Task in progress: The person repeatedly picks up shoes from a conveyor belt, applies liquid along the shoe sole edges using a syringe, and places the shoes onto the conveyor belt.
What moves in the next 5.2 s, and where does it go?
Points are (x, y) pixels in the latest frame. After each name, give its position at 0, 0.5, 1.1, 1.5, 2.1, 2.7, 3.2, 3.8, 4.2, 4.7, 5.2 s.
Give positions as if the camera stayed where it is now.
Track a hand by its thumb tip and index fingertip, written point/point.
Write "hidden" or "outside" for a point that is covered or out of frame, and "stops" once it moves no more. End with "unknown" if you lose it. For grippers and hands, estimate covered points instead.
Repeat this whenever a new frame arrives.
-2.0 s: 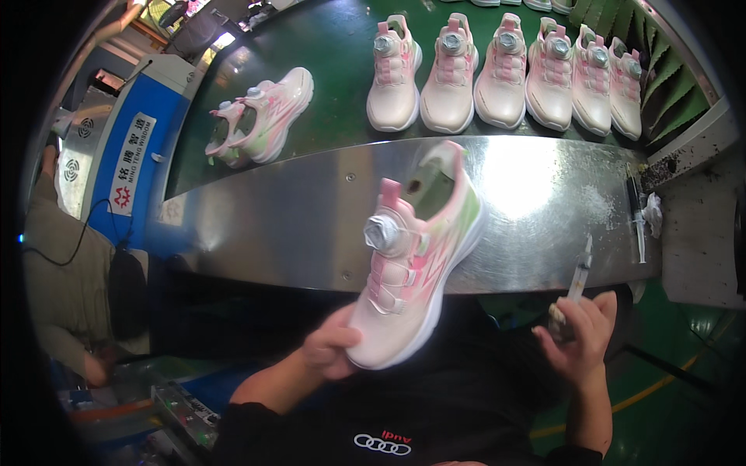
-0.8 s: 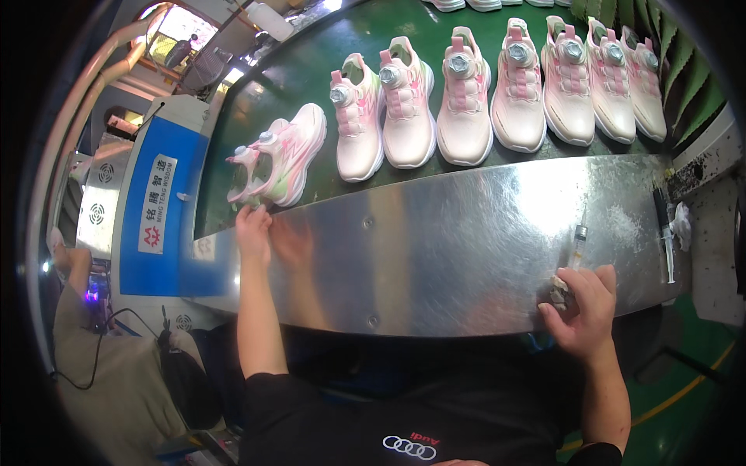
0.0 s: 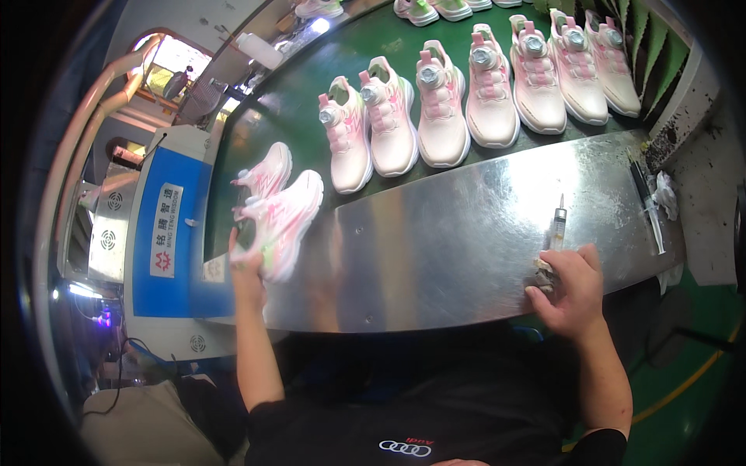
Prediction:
pink and white sneaker: (280, 224) (320, 257) (341, 253) (441, 254) (423, 291) (422, 287) (421, 263) (425, 249) (430, 249) (428, 251) (400, 263)
clear syringe with padded plunger: (557, 232) (596, 234) (604, 256) (577, 259) (488, 304) (493, 299) (519, 286) (520, 306) (531, 328) (532, 325) (510, 306)
left hand: (261, 258)/(239, 229) (267, 245)/(269, 231) (300, 195)/(306, 170) (394, 220)/(399, 169) (413, 302)/(403, 222) (407, 296)/(402, 216) (381, 250)/(374, 180) (356, 207)/(388, 175) (354, 187)/(394, 173) (364, 180)/(396, 171) (317, 245)/(346, 234)
right hand: (538, 287)/(546, 257) (572, 288)/(585, 250) (593, 301)/(604, 259) (621, 396)/(601, 267) (624, 432)/(519, 344) (601, 429)/(524, 339) (595, 375)/(546, 314) (571, 373)/(537, 330) (575, 395)/(546, 355) (567, 389)/(545, 351) (516, 373)/(513, 335)

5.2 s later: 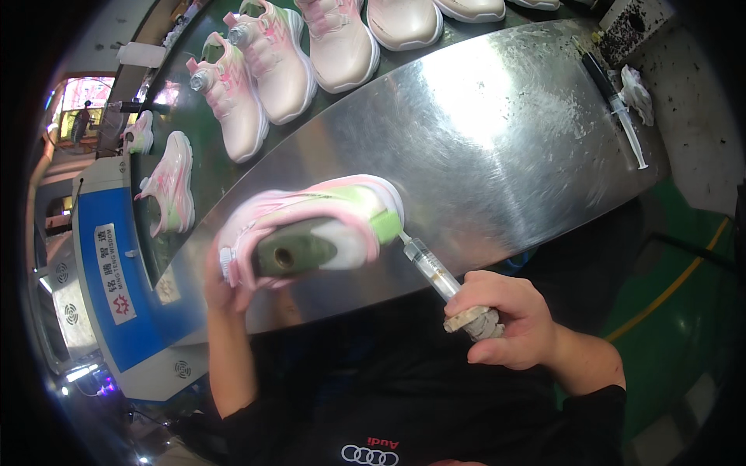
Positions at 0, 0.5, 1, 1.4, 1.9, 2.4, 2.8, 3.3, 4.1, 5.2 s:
pink and white sneaker: (310, 231) (325, 274) (332, 288) (368, 279) (390, 269) (380, 263) (378, 253) (300, 294) (205, 119) (207, 112)
pink and white sneaker: (169, 185) (169, 185) (169, 185) (169, 185) (169, 185) (169, 185) (169, 185) (169, 185) (169, 185) (186, 232)
clear syringe with padded plunger: (437, 275) (424, 291) (432, 352) (521, 410) (547, 403) (526, 387) (531, 372) (556, 244) (503, 158) (498, 156)
left hand: (210, 248)/(240, 220) (285, 345)/(299, 298) (357, 375)/(380, 306) (422, 360)/(451, 297) (461, 322)/(481, 244) (458, 313)/(493, 269) (467, 305)/(504, 264) (323, 370)/(358, 308) (221, 148)/(230, 143) (177, 270)/(155, 251)
right hand: (462, 364)/(449, 315) (441, 375)/(433, 332) (451, 432)/(439, 391) outside/(515, 461) outside/(518, 459) (494, 421)/(498, 420) (503, 404)/(505, 403) (520, 311)/(541, 278) (488, 228)/(496, 188) (487, 232)/(490, 191)

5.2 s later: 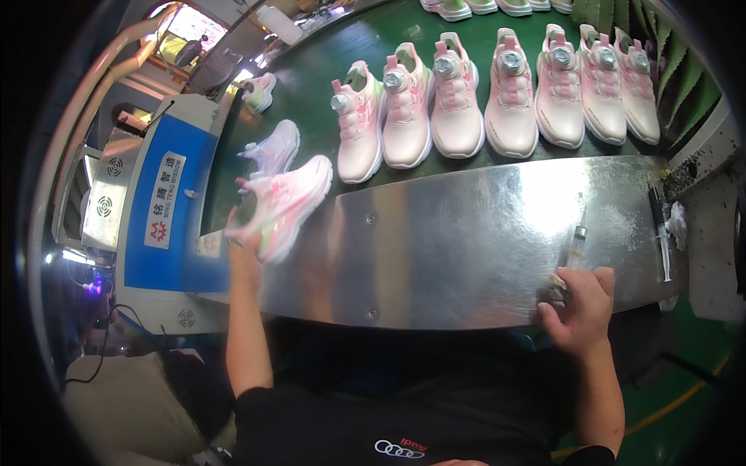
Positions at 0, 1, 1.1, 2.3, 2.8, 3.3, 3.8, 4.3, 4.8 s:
pink and white sneaker: (283, 207) (323, 268) (337, 269) (391, 293) (387, 290) (382, 255) (413, 233) (435, 242) (454, 247)
clear syringe with padded plunger: (575, 250) (609, 268) (609, 270) (524, 317) (521, 311) (531, 293) (521, 316) (526, 344) (525, 341)
left hand: (259, 234)/(241, 207) (293, 192)/(323, 185) (296, 195)/(320, 181) (416, 301)/(424, 208) (418, 296)/(416, 205) (384, 241)/(392, 171) (361, 187)/(404, 165) (360, 169)/(411, 159) (374, 169)/(417, 163)
right hand: (549, 303)/(562, 273) (589, 308)/(606, 273) (587, 310)/(605, 274) (635, 452)/(562, 360) (619, 442)/(550, 358) (596, 399)/(557, 330) (567, 392)/(537, 342) (562, 412)/(538, 373) (553, 408)/(536, 369)

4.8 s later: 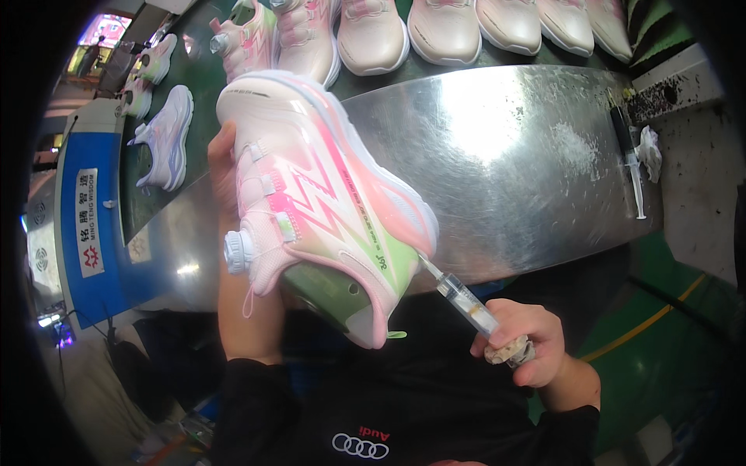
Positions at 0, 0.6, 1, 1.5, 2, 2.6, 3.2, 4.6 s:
pink and white sneaker: (326, 210) (313, 224) (330, 258) (334, 267) (386, 268) (411, 258) (410, 242) (218, 75)
clear syringe with padded plunger: (471, 306) (437, 279) (425, 296) (420, 358) (521, 414) (527, 396) (515, 383) (537, 180)
left hand: (233, 120)/(291, 96) (215, 246)/(227, 214) (266, 329)/(278, 282) (333, 369)/(354, 303) (425, 355)/(457, 306) (464, 318)/(484, 286) (470, 314)/(503, 287) (214, 110)/(226, 101)
right hand: (517, 390)/(489, 342) (449, 364)/(444, 323) (431, 379)/(430, 340) (434, 434)/(427, 399) outside/(512, 462) (485, 455)/(502, 439) (484, 410)/(490, 408) (505, 240)/(525, 204)

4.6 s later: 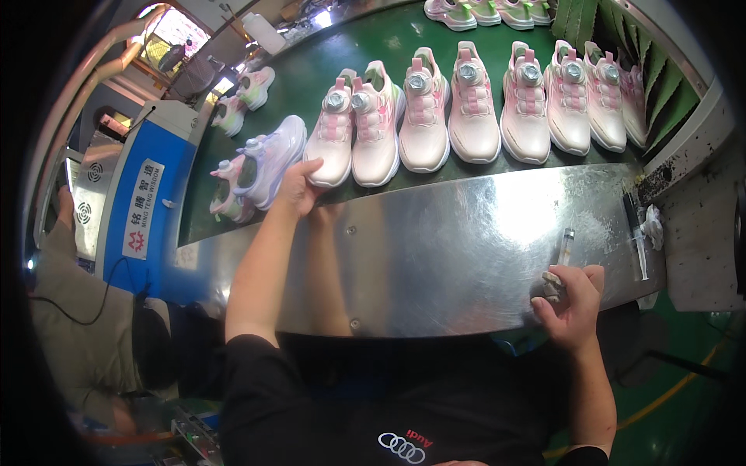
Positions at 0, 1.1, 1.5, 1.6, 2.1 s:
lavender and white sneaker: (273, 161) (269, 166) (285, 246) (294, 251) (280, 250)
clear syringe with padded plunger: (564, 255) (568, 252) (568, 256) (574, 258) (596, 263)
left hand: (315, 160)/(324, 155) (254, 183)/(248, 173) (281, 298)/(245, 262) (282, 308)/(254, 271) (257, 200)/(266, 197)
right hand: (539, 300)/(555, 272) (542, 300)/(558, 272) (544, 305)/(558, 277) (548, 307)/(563, 278) (581, 293)/(595, 260)

